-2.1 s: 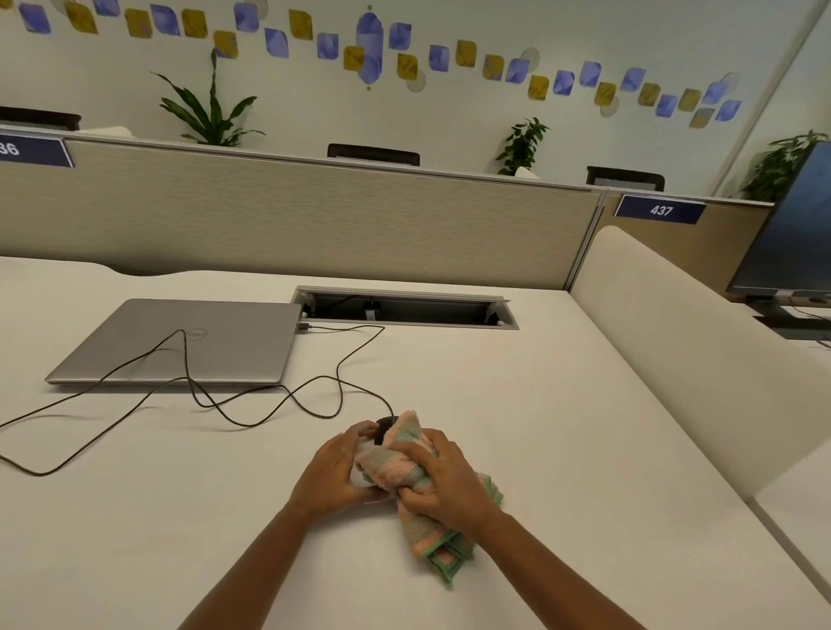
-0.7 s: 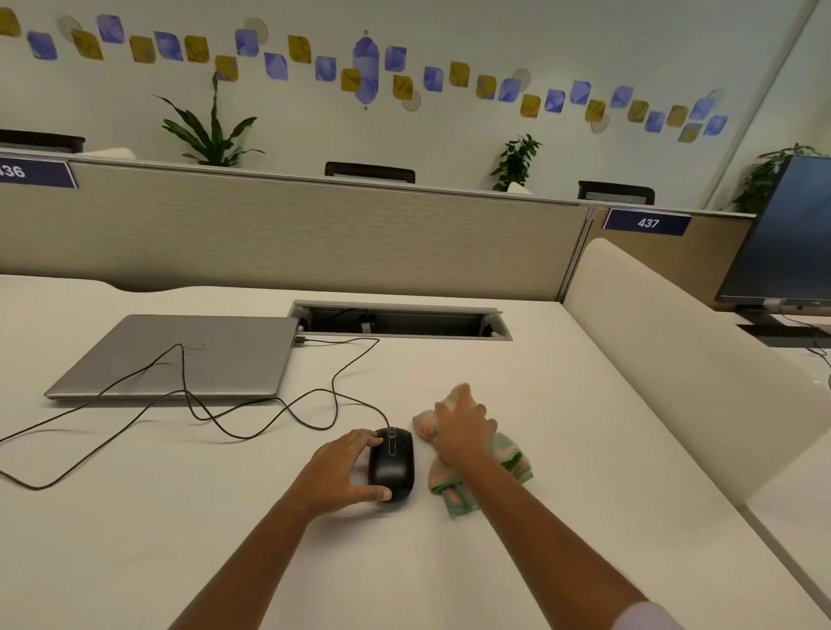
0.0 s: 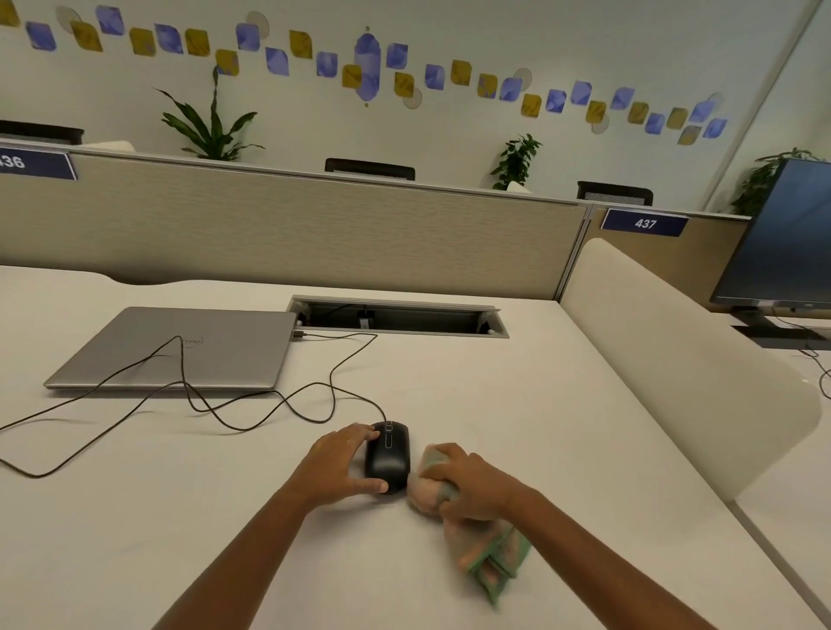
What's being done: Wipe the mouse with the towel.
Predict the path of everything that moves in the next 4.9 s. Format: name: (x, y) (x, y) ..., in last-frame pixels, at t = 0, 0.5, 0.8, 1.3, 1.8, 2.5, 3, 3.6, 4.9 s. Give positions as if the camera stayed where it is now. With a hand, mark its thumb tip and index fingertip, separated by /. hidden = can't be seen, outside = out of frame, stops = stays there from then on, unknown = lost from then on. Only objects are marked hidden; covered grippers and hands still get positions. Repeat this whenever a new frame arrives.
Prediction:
black wired computer mouse: (388, 456) (388, 447) (377, 454) (377, 469) (379, 480) (387, 448) (384, 463) hidden (388, 456)
pink and green striped towel: (467, 522) (439, 428) (409, 415) (398, 437) (391, 448) (447, 453) (424, 474) (413, 483) (491, 448)
left hand: (393, 486)/(380, 433) (399, 478)/(392, 448) (412, 480)/(392, 442) (400, 500)/(398, 479) (406, 508)/(409, 498) (404, 478)/(396, 452) (325, 449)/(368, 424) (328, 445)/(372, 430) (336, 440)/(373, 420)
right hand: (441, 505)/(418, 471) (409, 404)/(404, 373) (364, 418)/(357, 396) (355, 442)/(344, 430) (345, 460)/(338, 453) (417, 406)/(417, 412) (405, 449)/(391, 424) (358, 479)/(401, 412) (461, 412)/(491, 398)

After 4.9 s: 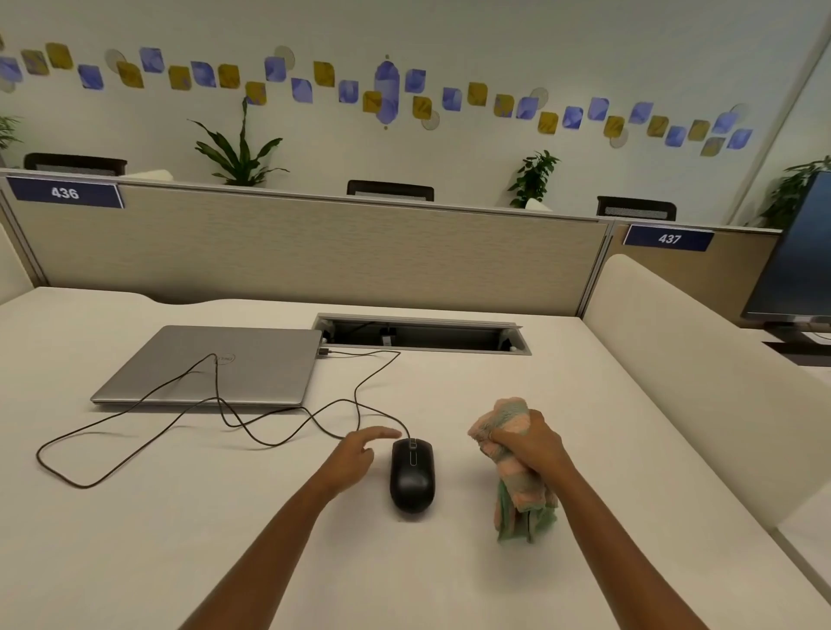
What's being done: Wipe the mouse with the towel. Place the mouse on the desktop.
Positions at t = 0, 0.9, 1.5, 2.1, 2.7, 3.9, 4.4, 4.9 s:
black wired computer mouse: (413, 474) (404, 471) (400, 463) (413, 474) (419, 461) (365, 439) (328, 499) (317, 582)
pink and green striped towel: (517, 468) (445, 473) (442, 509) (527, 488) (506, 481) (456, 465) (410, 531) (493, 610)
left hand: (363, 457)/(398, 438) (428, 507)/(382, 419) (423, 513)/(377, 421) (429, 486)/(392, 426) (437, 474)/(388, 429) (380, 459)/(326, 412) (355, 516)/(302, 450) (356, 587)/(301, 504)
right hand: (485, 430)/(516, 416) (428, 414)/(467, 398) (414, 504)/(401, 461) (482, 429)/(493, 421) (467, 464)/(490, 427) (430, 460)/(426, 421) (357, 504)/(381, 461) (454, 581)/(486, 532)

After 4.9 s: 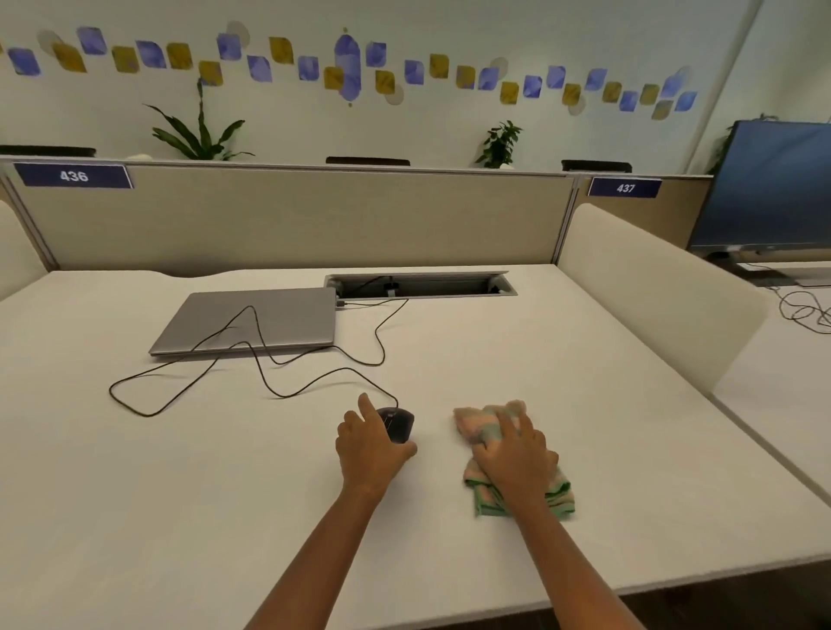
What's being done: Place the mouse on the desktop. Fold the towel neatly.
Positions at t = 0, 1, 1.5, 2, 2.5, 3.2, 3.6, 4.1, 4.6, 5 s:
black wired computer mouse: (395, 426) (420, 449) (423, 406) (426, 378) (430, 374) (415, 387) stops
pink and green striped towel: (512, 459) (605, 511) (568, 425) (544, 380) (526, 357) (498, 306) (521, 300) (531, 306) (531, 305) (523, 316)
left hand: (414, 444)/(361, 396) (456, 482)/(392, 429) (451, 417)/(399, 386) (447, 375)/(408, 352) (458, 351)/(415, 338) (500, 280)/(501, 271) (510, 275)/(502, 286) (502, 297)/(494, 306) (511, 326)/(507, 336) (505, 305)/(507, 314)
right hand: (481, 443)/(500, 410) (593, 474)/(606, 451) (559, 393)/(571, 378) (540, 350)/(556, 337) (521, 329)/(528, 321) (515, 304)/(514, 302) (546, 284)/(548, 283) (556, 289)/(560, 295) (547, 282)/(555, 284) (541, 294)/(537, 301)

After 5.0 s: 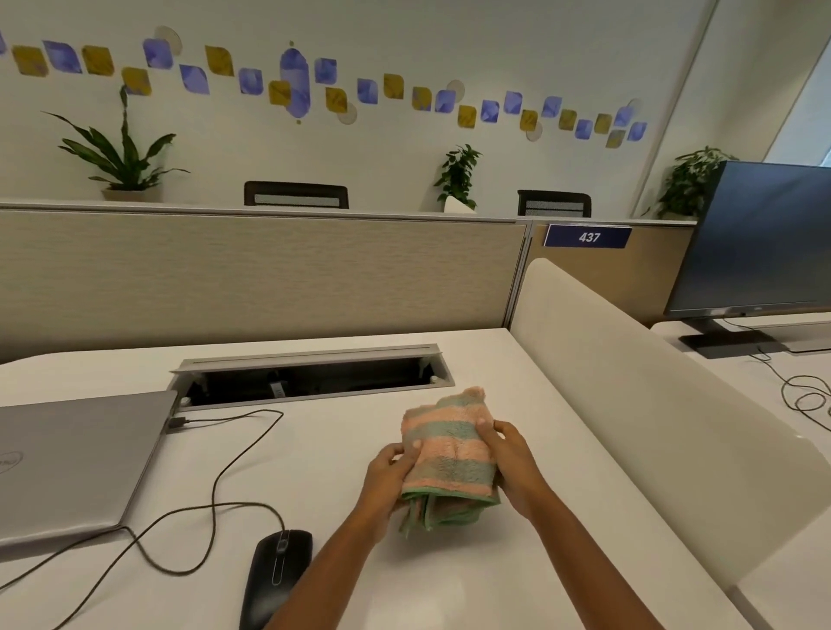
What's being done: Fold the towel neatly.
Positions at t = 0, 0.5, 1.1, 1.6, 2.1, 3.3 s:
pink and green striped towel: (448, 457) (447, 417) (451, 415) (453, 419) (452, 418) (443, 418)
left hand: (418, 440)/(425, 449) (434, 415)/(410, 407) (424, 423)/(428, 397) (416, 429)/(425, 413) (424, 441)/(425, 408) (436, 485)/(421, 437)
right hand: (475, 419)/(472, 423) (465, 414)/(482, 402) (479, 392)/(476, 374) (482, 429)/(475, 423) (474, 410)/(469, 410) (469, 441)/(475, 416)

